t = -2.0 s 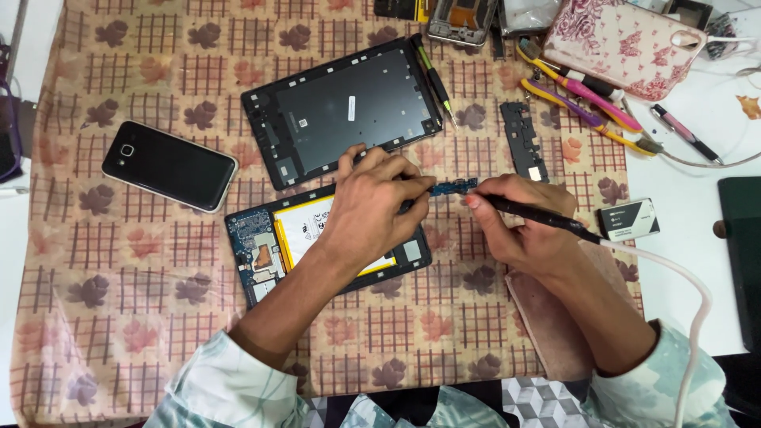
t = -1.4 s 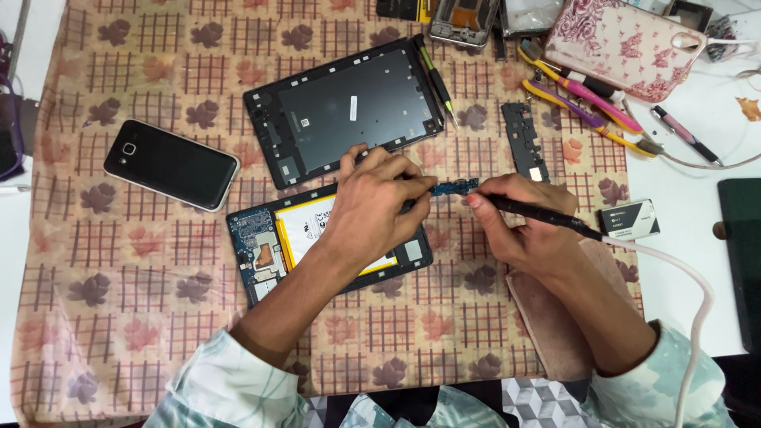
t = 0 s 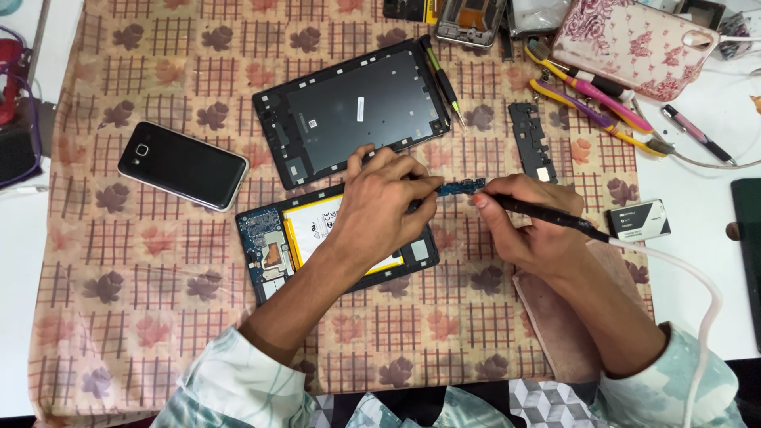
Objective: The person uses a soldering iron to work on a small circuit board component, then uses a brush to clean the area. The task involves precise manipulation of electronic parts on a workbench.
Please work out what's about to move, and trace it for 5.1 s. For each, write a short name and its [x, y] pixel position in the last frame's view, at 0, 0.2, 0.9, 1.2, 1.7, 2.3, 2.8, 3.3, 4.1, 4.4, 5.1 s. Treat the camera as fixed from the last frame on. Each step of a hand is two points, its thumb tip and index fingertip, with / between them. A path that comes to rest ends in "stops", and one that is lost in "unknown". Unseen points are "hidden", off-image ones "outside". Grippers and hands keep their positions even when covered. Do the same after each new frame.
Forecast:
right hand: [478, 193]/[488, 189] [480, 193]/[490, 188] [480, 194]/[490, 190] [480, 193]/[489, 189] [479, 193]/[489, 188] [481, 193]/[490, 190] [479, 195]/[488, 188] [474, 199]/[484, 190] [470, 203]/[477, 196] stops

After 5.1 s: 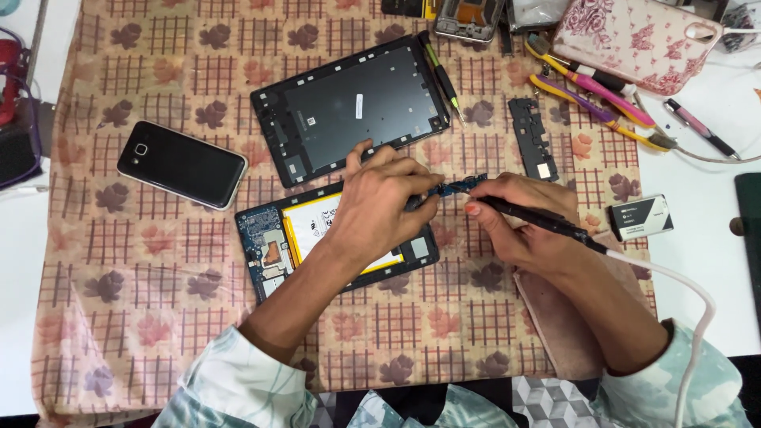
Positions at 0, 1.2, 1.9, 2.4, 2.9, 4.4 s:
black soldering iron with white cord: [530, 215] [529, 219] [524, 224] [520, 234] [523, 221] [528, 218]

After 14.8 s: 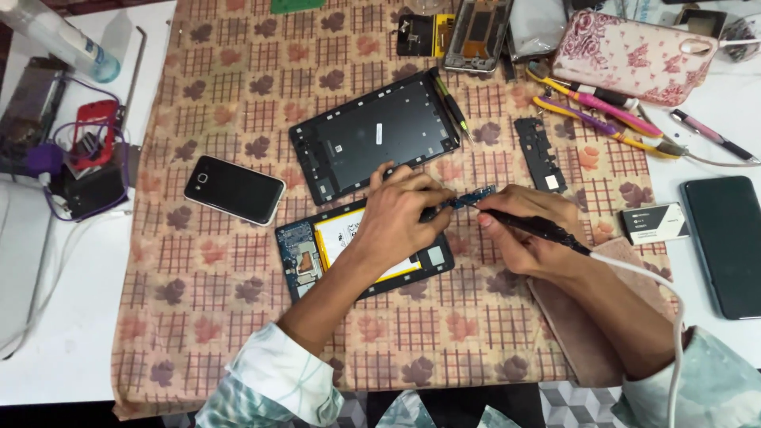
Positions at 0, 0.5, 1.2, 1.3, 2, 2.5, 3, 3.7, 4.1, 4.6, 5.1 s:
black soldering iron with white cord: [530, 225] [525, 228] [529, 232] [529, 232] [522, 233] [524, 241] [528, 237] [539, 244] [526, 255] [533, 252] [532, 252]
right hand: [481, 217]/[482, 208] [478, 221]/[478, 207] [481, 221]/[481, 206] [479, 221]/[481, 206] [473, 222]/[478, 205] [479, 226]/[485, 209] [480, 225]/[486, 210] [506, 231]/[487, 215] [486, 251]/[486, 238] [499, 237]/[492, 227] [499, 236]/[489, 223]

